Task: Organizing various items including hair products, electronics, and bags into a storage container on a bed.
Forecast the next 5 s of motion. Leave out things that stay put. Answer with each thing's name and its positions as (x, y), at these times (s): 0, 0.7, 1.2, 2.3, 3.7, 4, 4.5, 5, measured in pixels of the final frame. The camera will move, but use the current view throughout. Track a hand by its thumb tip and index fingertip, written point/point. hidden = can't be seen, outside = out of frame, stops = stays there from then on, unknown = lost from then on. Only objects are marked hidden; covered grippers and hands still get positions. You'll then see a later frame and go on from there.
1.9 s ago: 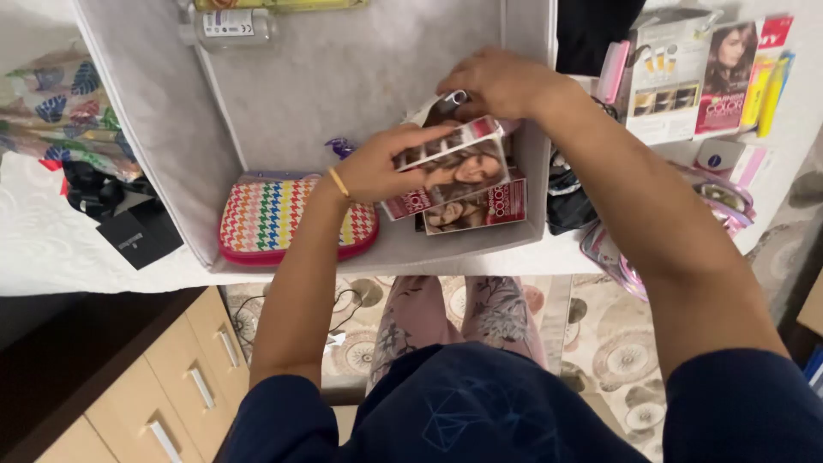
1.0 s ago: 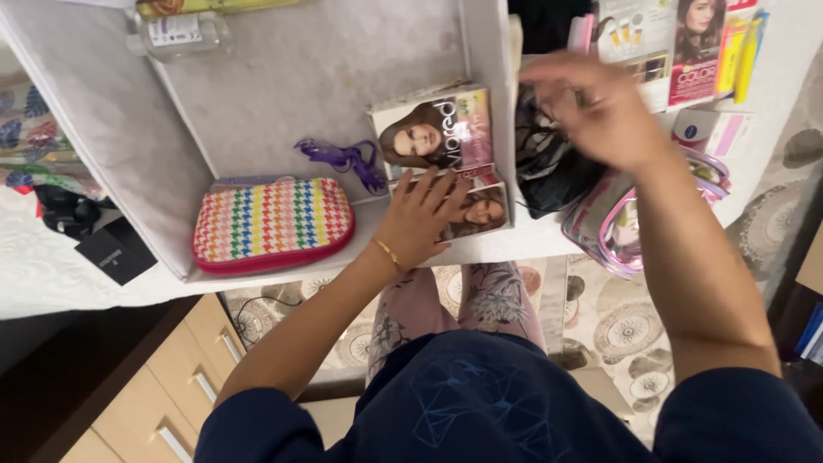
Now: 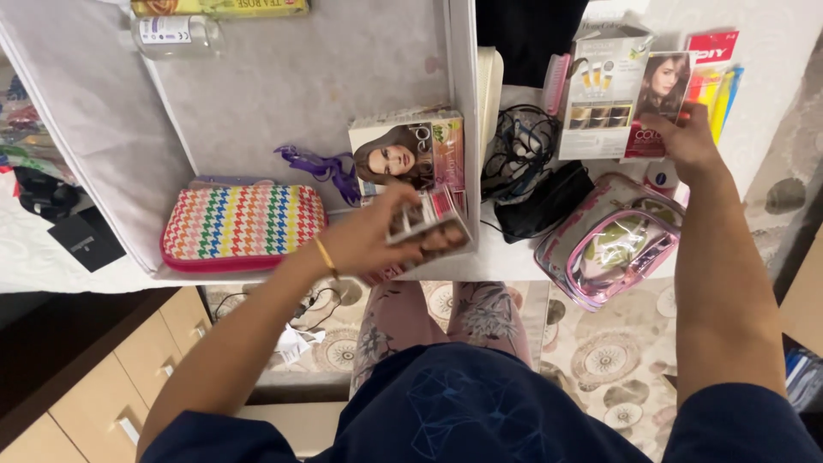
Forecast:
red hair dye box (light brown hair model): (424, 229) (421, 96) hidden hidden hidden hidden hidden hidden
red hair dye box (dark hair model): (660, 103) (698, 23) (345, 104) (416, 109) stops
white open-flap hair dye box: (602, 95) (602, 95) (602, 95) (670, 65) (425, 22) (382, 17) (407, 60) (433, 66)
left hand: (418, 262)/(414, 204) (421, 76)/(426, 73) (288, 61)/(353, 67) (375, 52)/(359, 24) (441, 52)/outside (365, 44)/outside (376, 86)/(356, 57) (375, 47)/(368, 62)
right hand: (647, 118)/(652, 103) (706, 66)/(722, 43) (393, 113)/(361, 76) (608, 106)/(735, 68) (448, 54)/outside (421, 46)/outside (417, 74)/(410, 25) outside

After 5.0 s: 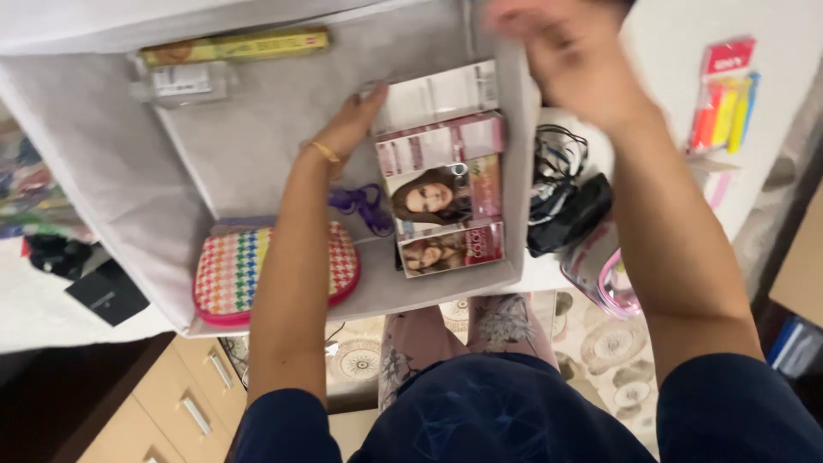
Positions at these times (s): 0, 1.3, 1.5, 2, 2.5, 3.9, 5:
white open-flap hair dye box: (437, 95) (418, 110) stops
large black fabric pouch: (620, 10) (690, 65) (702, 75) (399, 257) (102, 223) (310, 337) (287, 307)
multicolored houndstooth zip case: (257, 271) (257, 271) (257, 271) (257, 271) (257, 271) (284, 202) (218, 161)
stack of phone cases: hidden hidden hidden hidden hidden (228, 271) (203, 252)
left hand: (384, 88)/(371, 96) (579, 157)/(555, 117) (632, 146)/(579, 93) (250, 165)/(254, 197) (157, 228)/(118, 195) (217, 225)/(238, 203) (172, 194)/(174, 170)

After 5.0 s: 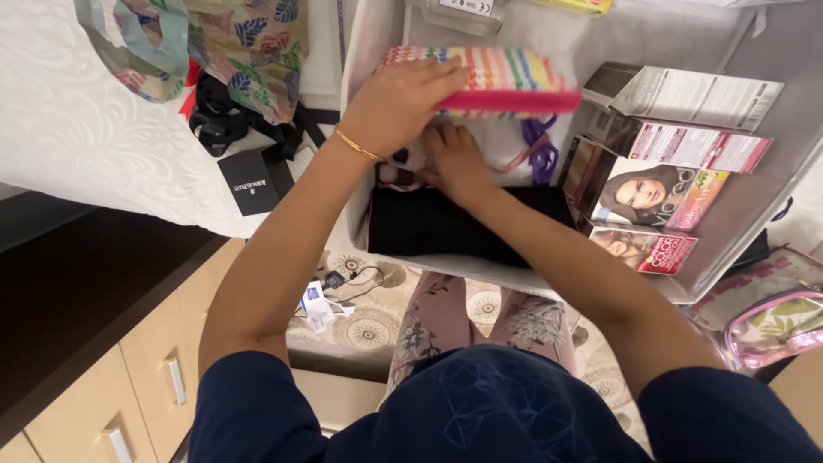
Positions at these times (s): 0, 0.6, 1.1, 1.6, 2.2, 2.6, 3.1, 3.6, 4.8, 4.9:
multicolored houndstooth zip case: (481, 82) (491, 69) (476, 107) (449, 188) (439, 199) (447, 201) (452, 207) (459, 169) stops
stack of phone cases: (401, 170) (404, 185) (577, 205) (673, 25) (693, 43) (693, 43) (693, 43) (693, 43) (745, 31) (752, 30)
clear plastic bottle: (460, 12) (460, 12) (460, 12) (460, 12) (460, 12) (460, 12) (460, 12) outside outside outside
left hand: (438, 99)/(462, 75) (442, 93)/(465, 62) (436, 131)/(462, 109) (425, 204)/(448, 193) (424, 270)/(437, 209) (393, 242)/(430, 217) (467, 216)/(458, 169) outside (707, 18)/outside (722, 20)/outside
right hand: (422, 177)/(425, 135) (412, 205)/(410, 173) (570, 211)/(582, 163) (671, 51)/(696, 8) (448, 271)/(431, 199) (469, 253)/(454, 190) (469, 230)/(463, 187) (610, 240)/(608, 221) (639, 57)/(682, 20) (636, 59)/(698, 19)

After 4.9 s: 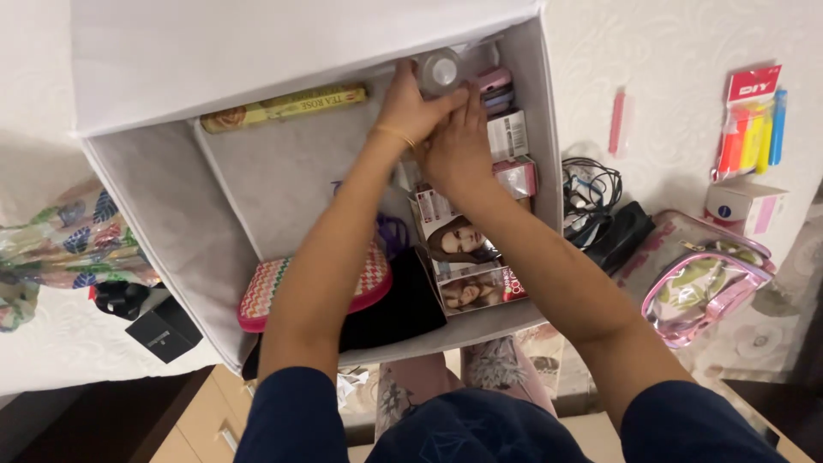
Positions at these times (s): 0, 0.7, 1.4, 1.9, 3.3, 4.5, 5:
stack of phone cases: (494, 90) (450, 109) stops
clear plastic bottle: (438, 72) (468, 65) stops
white bottle with blue cap: (142, 235) (142, 235) (142, 235) (142, 235) (407, 110) (457, 101) (457, 101)
left hand: (462, 94)/(424, 56) (371, 156)/(367, 142) (269, 266)/(261, 246) (180, 255)/(172, 240) (398, 121)/(364, 86) (577, 206)/(565, 167) (576, 214)/(577, 183)
right hand: (415, 145)/(450, 95) (513, 233)/(506, 211) (348, 290)/(340, 283) (186, 325)/(168, 302) (437, 127)/(440, 94) (631, 196)/(637, 183) unknown

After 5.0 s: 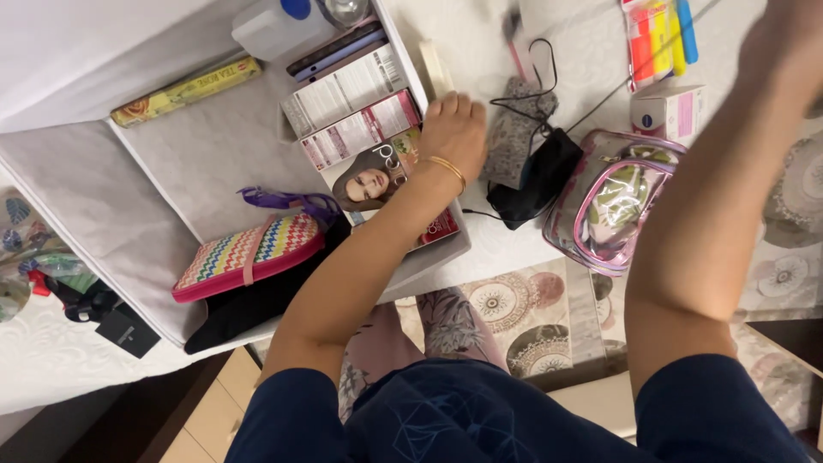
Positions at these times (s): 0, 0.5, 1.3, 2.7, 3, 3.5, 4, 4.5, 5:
gray floral pouch with blue zipper: (517, 129) (523, 116) (535, 133) (290, 221) (284, 216) (279, 200) (286, 237) (283, 235) (163, 242)
left hand: (478, 141)/(472, 106) (529, 166)/(499, 114) (504, 149)/(518, 117) (327, 187)/(329, 160) (335, 198)/(323, 161) (352, 200)/(337, 171) (390, 169)/(396, 154) (384, 145)/(397, 137) (285, 131)/(291, 121)

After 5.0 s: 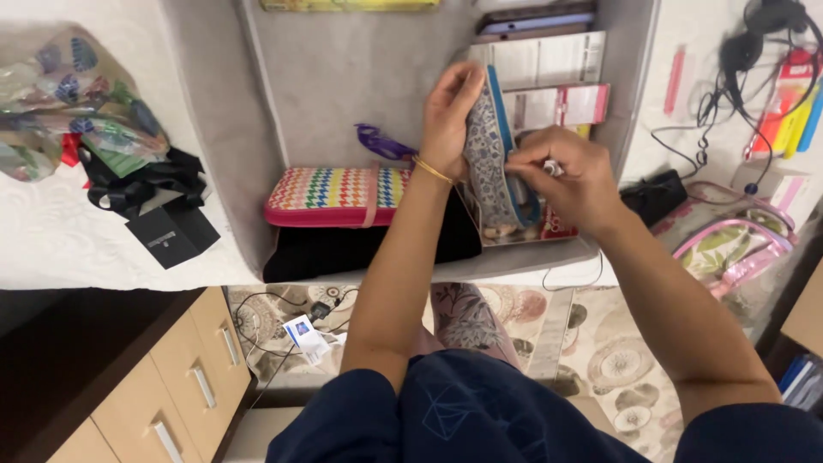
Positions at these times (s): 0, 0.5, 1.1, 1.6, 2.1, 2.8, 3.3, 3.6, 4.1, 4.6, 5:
multicolored houndstooth zip case: (338, 197) (338, 197) (338, 197) (345, 189) (336, 184) (330, 196) (311, 195) (315, 192) (310, 200) stops
gray floral pouch with blue zipper: (496, 152) (357, 119) (226, 103) (399, 111) (372, 226) (389, 218) stops
purple swimming goggles: (385, 143) (385, 143) (385, 143) (385, 143) (385, 143) (385, 143) (373, 156) (383, 157) (388, 153) (413, 176) (413, 176)
clear pink-trimmed cosmetic bag: (730, 251) (730, 251) (730, 251) (730, 251) (730, 251) (730, 251) (730, 251) (730, 251) (730, 251) (730, 251) (670, 251)
left hand: (477, 76)/(484, 69) (337, 59)/(326, 43) (184, 139)/(186, 125) (307, 196)/(319, 168) (306, 199)/(329, 172) (306, 246)/(353, 210) (359, 231)/(348, 167) (363, 225)/(355, 172) (390, 212)/(388, 159) (424, 161)/(397, 141) (650, 259)/(629, 252)
right hand: (515, 169)/(519, 162) (352, 167)/(359, 100) (228, 148)/(241, 76) (386, 128)/(400, 86) (398, 223)/(380, 202) (414, 198)/(407, 180) (392, 176)/(386, 161) (399, 183)/(387, 162) (395, 206)/(384, 168) (687, 244)/(747, 245) (694, 262)/(681, 248)

